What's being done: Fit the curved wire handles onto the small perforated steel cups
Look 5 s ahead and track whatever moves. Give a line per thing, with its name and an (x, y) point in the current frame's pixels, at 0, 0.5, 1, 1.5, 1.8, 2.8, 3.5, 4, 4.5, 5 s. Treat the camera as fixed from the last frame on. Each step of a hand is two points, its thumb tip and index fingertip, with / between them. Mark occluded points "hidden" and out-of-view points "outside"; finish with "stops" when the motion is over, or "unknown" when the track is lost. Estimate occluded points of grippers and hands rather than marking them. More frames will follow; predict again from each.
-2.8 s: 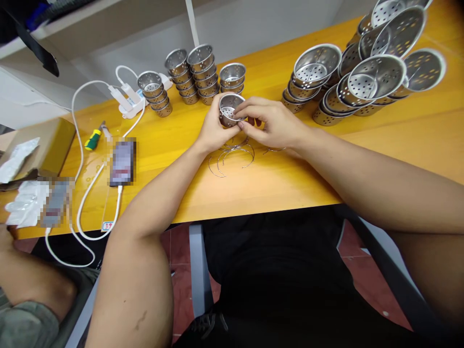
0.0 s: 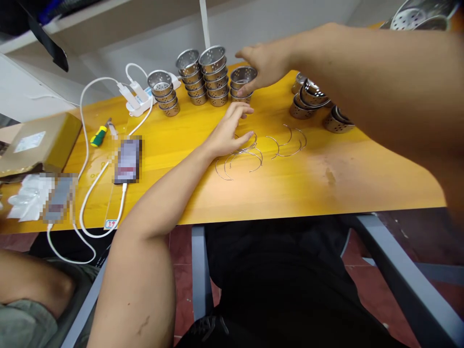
small perforated steel cup: (244, 77) (251, 86) (249, 101) (271, 95) (272, 97) (266, 99) (256, 109) (261, 105) stops
small perforated steel cup: (241, 91) (251, 98) (239, 108) (254, 100) (257, 107) (240, 110) (225, 98) stops
small perforated steel cup: (241, 99) (250, 109) (233, 116) (230, 108) (225, 113) hidden hidden hidden hidden hidden
left hand: (248, 132)/(255, 111) (248, 127)/(248, 99) (247, 125)/(239, 100) (241, 115)/(228, 93) (234, 116)/(220, 97) (251, 124)/(242, 95) (240, 106)/(226, 82) (234, 107)/(215, 85) (235, 110)/(218, 82) (238, 112)/(219, 85)
right hand: (236, 93)/(237, 54) (241, 104)/(240, 84) (233, 128)/(233, 101) (247, 114)/(252, 69) (254, 101)/(252, 76) (247, 106)/(246, 74) (244, 119)/(242, 98) (242, 148)/(238, 152) (249, 142)/(248, 145) (248, 143)/(250, 144)

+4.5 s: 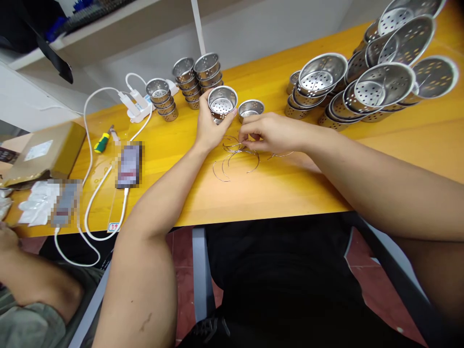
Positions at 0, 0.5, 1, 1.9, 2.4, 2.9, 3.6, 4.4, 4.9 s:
small perforated steel cup: (222, 102) (223, 104) (218, 106) (235, 114) (237, 113) (234, 116) (235, 119) (232, 113) (234, 113)
curved wire handle: (236, 146) (236, 144) (234, 137) (248, 104) (249, 102) (246, 109) (244, 120) (240, 117) (237, 117)
left hand: (231, 113)/(214, 87) (234, 115)/(215, 90) (234, 115)/(215, 91) (246, 126)/(233, 98) (249, 134)/(236, 98) (250, 131)/(238, 103) (251, 135)/(240, 108) (244, 124)/(232, 98) (247, 128)/(233, 96)
right hand: (246, 144)/(245, 146) (244, 145)/(247, 146) (237, 143)/(240, 140) (241, 107)/(243, 109) (244, 108)/(241, 105) (237, 107)/(238, 112) (247, 132)/(248, 120) (240, 126)/(239, 108) (237, 136)/(227, 120)

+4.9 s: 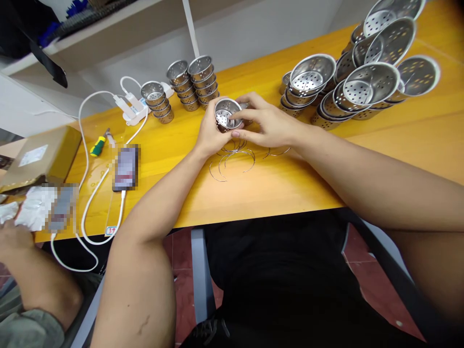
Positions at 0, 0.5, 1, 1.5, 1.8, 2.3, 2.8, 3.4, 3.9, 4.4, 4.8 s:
small perforated steel cup: (245, 111) (244, 113) (236, 121) (234, 121) (233, 120) (218, 107) (219, 107) (218, 105) (214, 108) (228, 115) (230, 115)
small perforated steel cup: (228, 114) (215, 105) (215, 97) (253, 89) (263, 97) stops
curved wire handle: hidden hidden hidden hidden hidden hidden (229, 153) (231, 145) (229, 139) (239, 105) (244, 101)
left hand: (242, 128)/(227, 98) (227, 113)/(210, 87) (226, 109)/(211, 89) (241, 131)/(233, 109) (238, 134)/(227, 127) (230, 113)/(215, 98) (227, 116)/(206, 88) (229, 116)/(209, 90) (227, 117)/(209, 95) (243, 128)/(226, 97) (244, 132)/(227, 101)
right hand: (232, 137)/(222, 122) (241, 112)/(233, 80) (235, 129)/(229, 100) (243, 103)/(244, 107) (250, 104)/(257, 111) (239, 131)/(239, 128) (236, 150)/(233, 154) (238, 145)/(238, 147) (230, 147)/(232, 140) (231, 109)/(234, 107) (235, 106)/(234, 105)

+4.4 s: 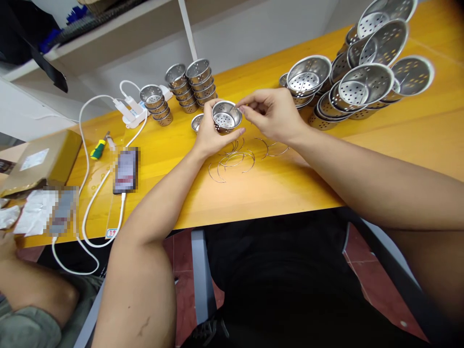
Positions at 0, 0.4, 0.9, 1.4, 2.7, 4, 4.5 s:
small perforated steel cup: (226, 117) (228, 117) (229, 118) (230, 118) (228, 118) (232, 120) (262, 86)
curved wire handle: (236, 107) (242, 103) (241, 104) (240, 106) (233, 120) (231, 123) hidden
left hand: (241, 129)/(224, 99) (242, 133)/(225, 103) (244, 134)/(227, 104) (245, 133)/(228, 103) (242, 132)/(230, 109) (244, 132)/(229, 101) (234, 122)/(224, 99)
right hand: (229, 111)/(232, 109) (233, 108)/(232, 107) (233, 108)/(231, 109) (234, 108)/(233, 107) (224, 126)/(240, 122) (224, 143)/(215, 110) (246, 104)/(247, 79)

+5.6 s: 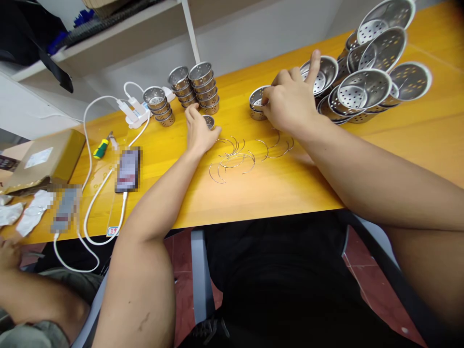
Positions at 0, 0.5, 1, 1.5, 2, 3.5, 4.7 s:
small perforated steel cup: (207, 123) (212, 116) (214, 118) (213, 112) (220, 116) (223, 118) (230, 119)
curved wire handle: hidden hidden (232, 158) (237, 132) (252, 94) (248, 96) (242, 108)
left hand: (218, 126)/(201, 104) (226, 121)/(203, 99) (228, 121)/(207, 101) (227, 122)/(208, 100) (233, 129)/(218, 106) (237, 133)/(223, 105) (239, 133)/(228, 105)
right hand: (250, 109)/(256, 119) (234, 156)/(228, 141) (236, 151)/(235, 156) (233, 128)/(234, 130) (239, 102)/(251, 102) (240, 101)/(238, 97) (231, 114)/(238, 114)

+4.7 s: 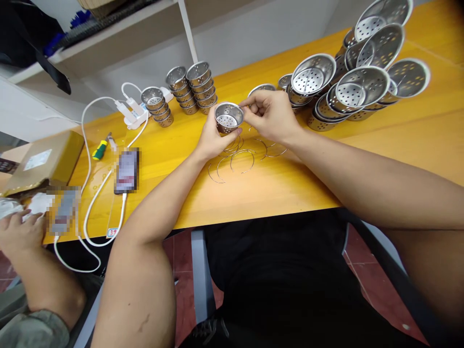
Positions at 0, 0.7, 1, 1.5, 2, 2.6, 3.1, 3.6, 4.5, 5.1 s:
curved wire handle: (241, 107) (241, 106) (237, 108) (239, 105) (239, 107) (239, 107) (239, 109) (239, 110) (234, 120) (232, 123)
left hand: (238, 133)/(227, 105) (237, 129)/(224, 103) (238, 131)/(222, 106) (239, 132)/(224, 106) (238, 125)/(225, 102) (239, 129)/(223, 102) (240, 130)/(228, 107) (244, 142)/(233, 106) (235, 138)/(232, 111) (238, 137)/(233, 113)
right hand: (229, 113)/(236, 113) (230, 111)/(236, 111) (227, 115)/(233, 113) (230, 110)/(234, 109) (228, 112)/(234, 112) (228, 114)/(234, 113) (227, 115)/(234, 114) (227, 112)/(235, 114) (232, 125)/(237, 120) (223, 130)/(238, 125)

